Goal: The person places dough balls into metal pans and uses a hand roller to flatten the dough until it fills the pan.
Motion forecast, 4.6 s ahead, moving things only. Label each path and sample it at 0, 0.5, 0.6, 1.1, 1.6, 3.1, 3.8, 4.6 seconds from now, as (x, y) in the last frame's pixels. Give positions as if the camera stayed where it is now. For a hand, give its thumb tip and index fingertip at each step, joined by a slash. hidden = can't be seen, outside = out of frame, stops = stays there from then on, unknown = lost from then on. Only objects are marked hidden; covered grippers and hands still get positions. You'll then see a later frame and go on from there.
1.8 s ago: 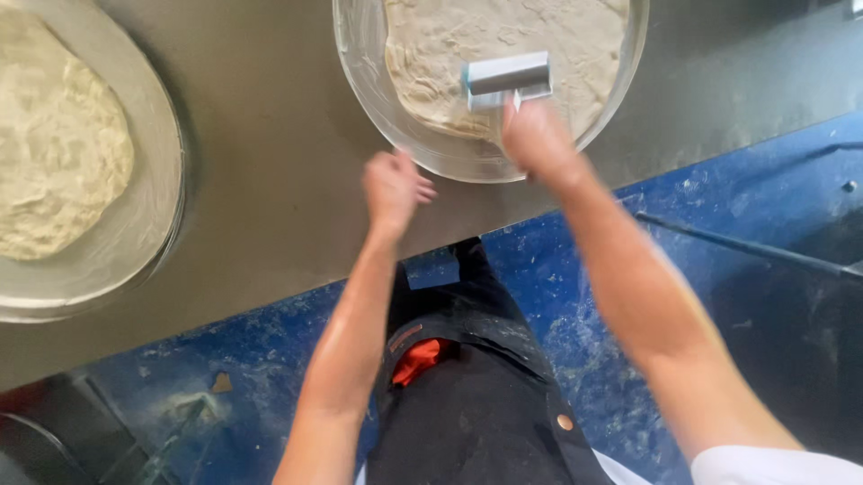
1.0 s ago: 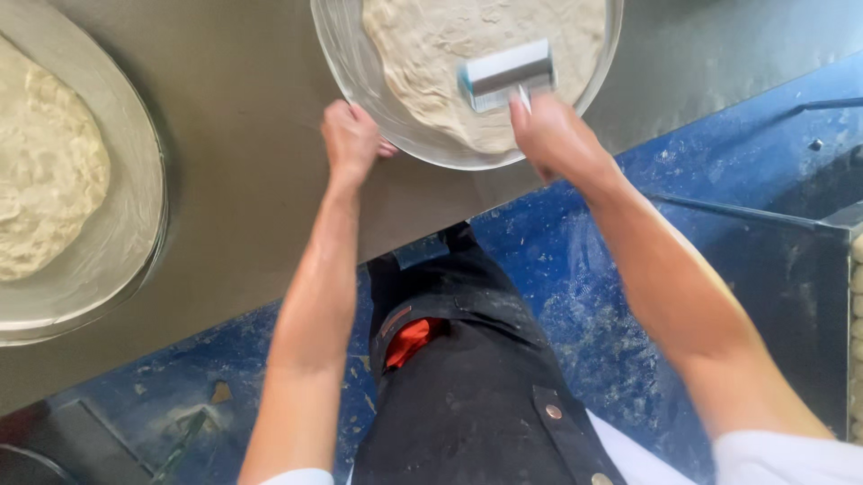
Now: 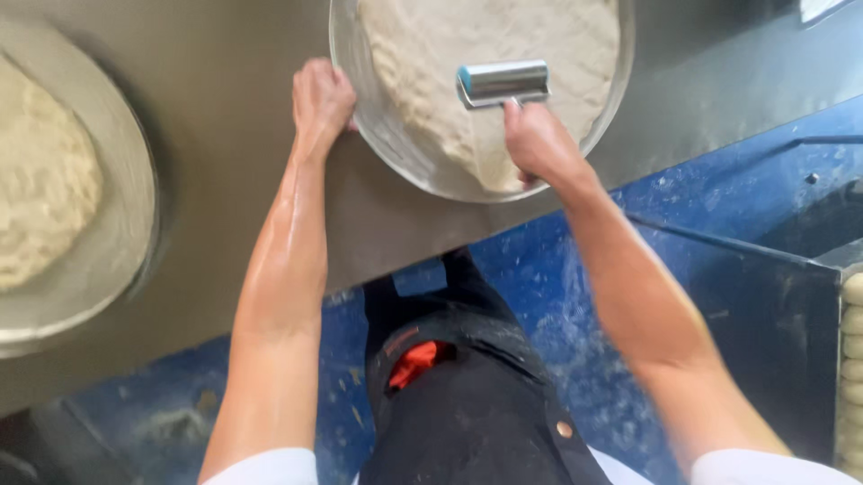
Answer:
steel hand roller with blue ends: (503, 81) (513, 76) (507, 141) (569, 140) (523, 163) (501, 58) outside (505, 113)
round metal pan with dough: (481, 61) (487, 81) (486, 79) (485, 61) (528, 73) (558, 67) (512, 63) (489, 54)
left hand: (338, 70)/(342, 95) (394, 160)/(410, 184) (412, 170)/(426, 192) (447, 176)/(469, 190) (384, 88)/(384, 112) (448, 156)/(411, 126) (401, 144)/(374, 101) (412, 183)/(382, 152)
right hand: (514, 109)/(521, 153) (515, 105)/(526, 138) (497, 172)/(515, 165) (575, 151)/(589, 176) (522, 189)/(531, 200) (505, 98)/(507, 93) outside/(520, 1) (516, 133)/(527, 131)

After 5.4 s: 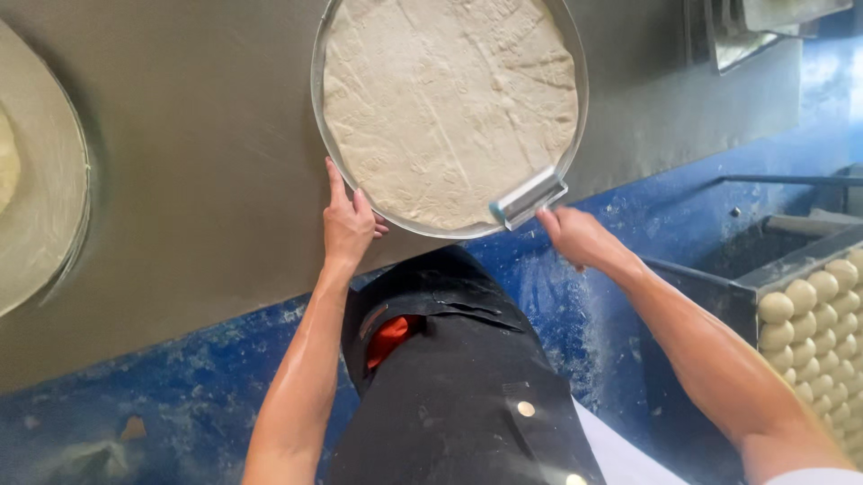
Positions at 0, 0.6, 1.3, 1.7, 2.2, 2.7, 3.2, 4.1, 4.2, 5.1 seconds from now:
steel hand roller with blue ends: (529, 197) (502, 39) (515, 133) (343, 49) (578, 130) (531, 196) (413, 177) (435, 209) (472, 194) (381, 188)
round metal pan with dough: (449, 97) (508, 65) (497, 65) (509, 66) (512, 57) outside outside outside outside hidden
round metal pan with dough: hidden hidden hidden outside outside outside outside (53, 158) (236, 161) (389, 164)
left hand: (362, 192)/(325, 158) (397, 210)/(355, 185) (378, 222)/(344, 207) (391, 230)/(342, 221) (391, 212)/(341, 196) (499, 6)/(488, 6) outside outside (78, 309)/(82, 299) (239, 203)/(209, 145)
right hand: (540, 206)/(554, 232) (522, 55)/(530, 59) (528, 141)/(540, 156) (358, 58)/(383, 78) (598, 140)/(606, 153) (553, 222)/(563, 241) (414, 207)/(429, 231) (433, 254)/(432, 247) (468, 237)/(463, 234) (391, 217)/(401, 213)

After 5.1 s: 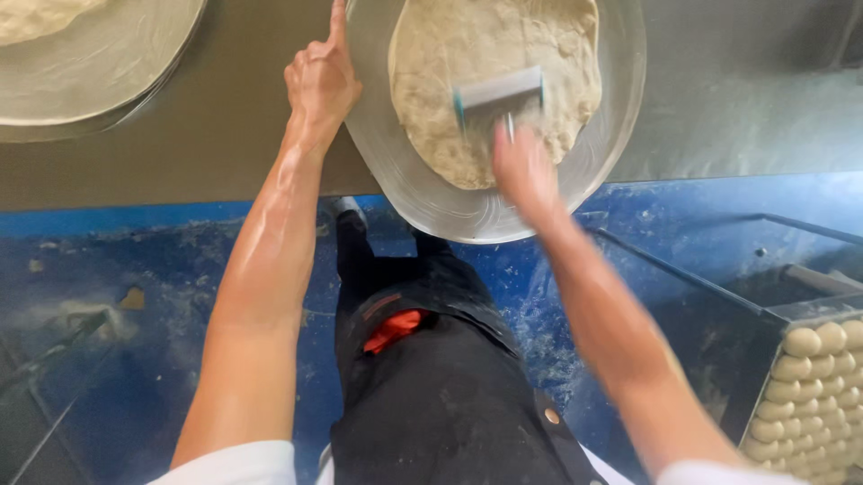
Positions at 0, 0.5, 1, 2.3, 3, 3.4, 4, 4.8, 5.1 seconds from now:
steel hand roller with blue ends: (499, 98) outside (542, 11) (541, 131) (579, 88) (569, 42) (567, 129) (630, 26) (637, 19)
round metal pan with dough: (494, 84) (491, 27) (531, 6) (515, 19) outside outside (567, 5) outside outside
left hand: (339, 77)/outside (348, 61)/outside (412, 105)/(366, 47) (403, 60)/outside (451, 56)/(415, 25) (454, 63)/outside (437, 24)/outside (463, 74)/(427, 49) (431, 5)/outside
right hand: (501, 133)/(507, 133) (528, 10)/(538, 67) (551, 55)/(553, 89) (559, 138)/(569, 170) (581, 101)/(586, 121) (564, 82)/(563, 105) (565, 143)/(567, 167) (635, 59)/(639, 82) (641, 44)/(647, 94)

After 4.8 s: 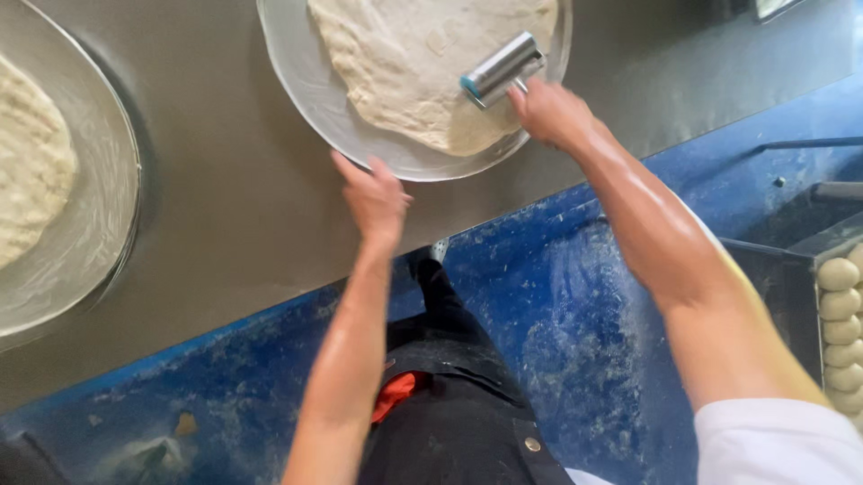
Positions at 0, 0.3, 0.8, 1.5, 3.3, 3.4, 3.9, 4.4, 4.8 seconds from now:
steel hand roller with blue ends: (500, 69) (503, 61) (487, 130) (476, 37) (402, 114) (404, 178) outside (417, 39) (513, 112)
round metal pan with dough: (415, 40) (440, 40) (426, 21) (410, 41) (394, 51) (374, 52) (367, 39) (360, 33) (377, 44)
left hand: (373, 159)/(336, 149) (326, 114)/(287, 77) (379, 156)/(321, 135) (338, 158)/(282, 126) (336, 169)/(285, 141) (328, 172)/(274, 141) (234, 103)/(207, 64) (226, 97)/(203, 56) (251, 129)/(207, 82)
right hand: (514, 94)/(532, 107) (514, 81)/(542, 116) (497, 138)/(517, 178) (478, 62)/(494, 116) (399, 140)/(419, 157) (413, 198)/(434, 219) outside/(400, 17) (447, 59)/(481, 73) (522, 108)/(551, 114)

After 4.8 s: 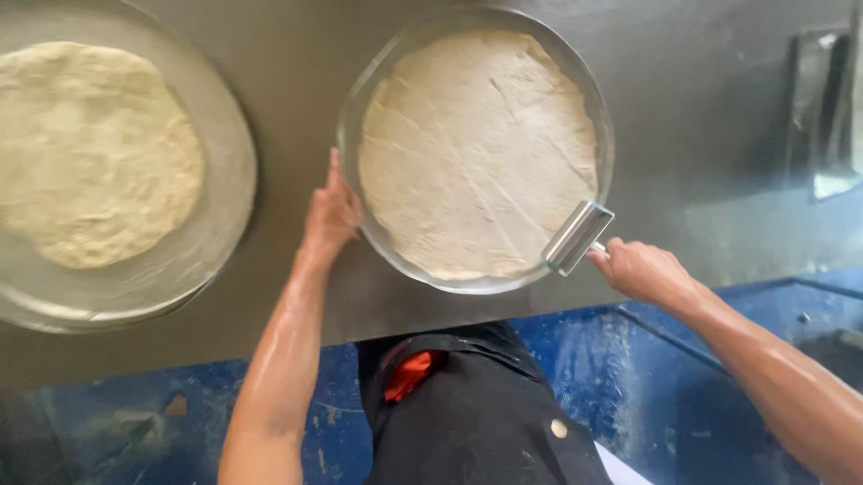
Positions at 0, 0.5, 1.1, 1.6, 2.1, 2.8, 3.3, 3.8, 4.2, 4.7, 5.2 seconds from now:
steel hand roller with blue ends: (577, 237) (454, 56) (493, 80) (443, 280) (489, 281) (483, 133) (461, 118) (450, 122) (494, 241) (502, 236) (576, 279)
round metal pan with dough: (476, 151) (402, 109) (350, 77) (335, 158) (383, 175) (419, 156) (358, 134) (365, 92) (371, 140) (492, 162) (613, 42)
left hand: (349, 193)/(325, 146) (326, 154)/(328, 119) (367, 205)/(343, 162) (382, 218)/(355, 175) (390, 229)/(362, 183) (385, 229)/(357, 181) (329, 129)/(314, 95) (353, 210)/(323, 176) (353, 208)/(325, 176) (360, 218)/(331, 183) (462, 122)/(451, 103)
right hand: (587, 239)/(610, 248) (458, 81)/(472, 116) (481, 95)/(485, 128) (438, 288)/(443, 316) (490, 298)/(510, 303) (488, 156)/(504, 169) (466, 148)/(488, 170) (451, 147)/(458, 149) (498, 259)/(517, 270) (513, 261)/(533, 268) (584, 308)/(576, 325)

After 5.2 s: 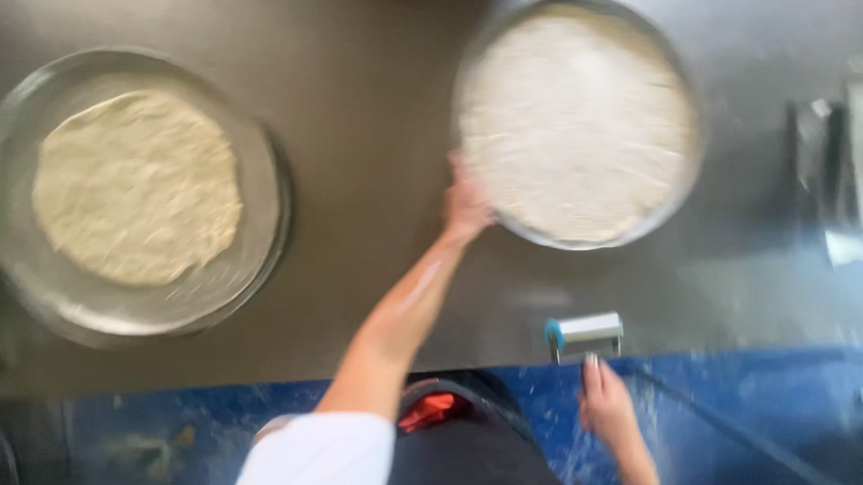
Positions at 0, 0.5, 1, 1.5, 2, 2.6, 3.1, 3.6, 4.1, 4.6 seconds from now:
steel hand roller with blue ends: (584, 333) (517, 292) (470, 273) (472, 259) (552, 253) (449, 196) (471, 228) (472, 231) (490, 247) (493, 272)
round metal pan with dough: (577, 121) (501, 160) (501, 160) (501, 160) (501, 160) (501, 160) hidden hidden hidden hidden
round metal pan with dough: (139, 191) (139, 191) (171, 182) (134, 184) (369, 220) (440, 228) (441, 214) (445, 219) (460, 222) (469, 226)
left hand: (476, 178)/(467, 162) (404, 198)/(404, 181) (33, 257)/(29, 257) outside (201, 231)/(210, 226) (321, 211)/(317, 171) (330, 206)/(323, 155) (337, 221)/(327, 169) (359, 257)/(330, 215) (363, 231)/(342, 184)
right hand: (591, 364)/(583, 381) (522, 318)/(527, 337) (457, 293)/(462, 316) (463, 285)/(468, 297) (540, 289)/(528, 300) (457, 226)/(470, 235) (473, 260)/(492, 279) (469, 276)/(486, 284) (485, 279)/(500, 292) (493, 300)/(504, 326)

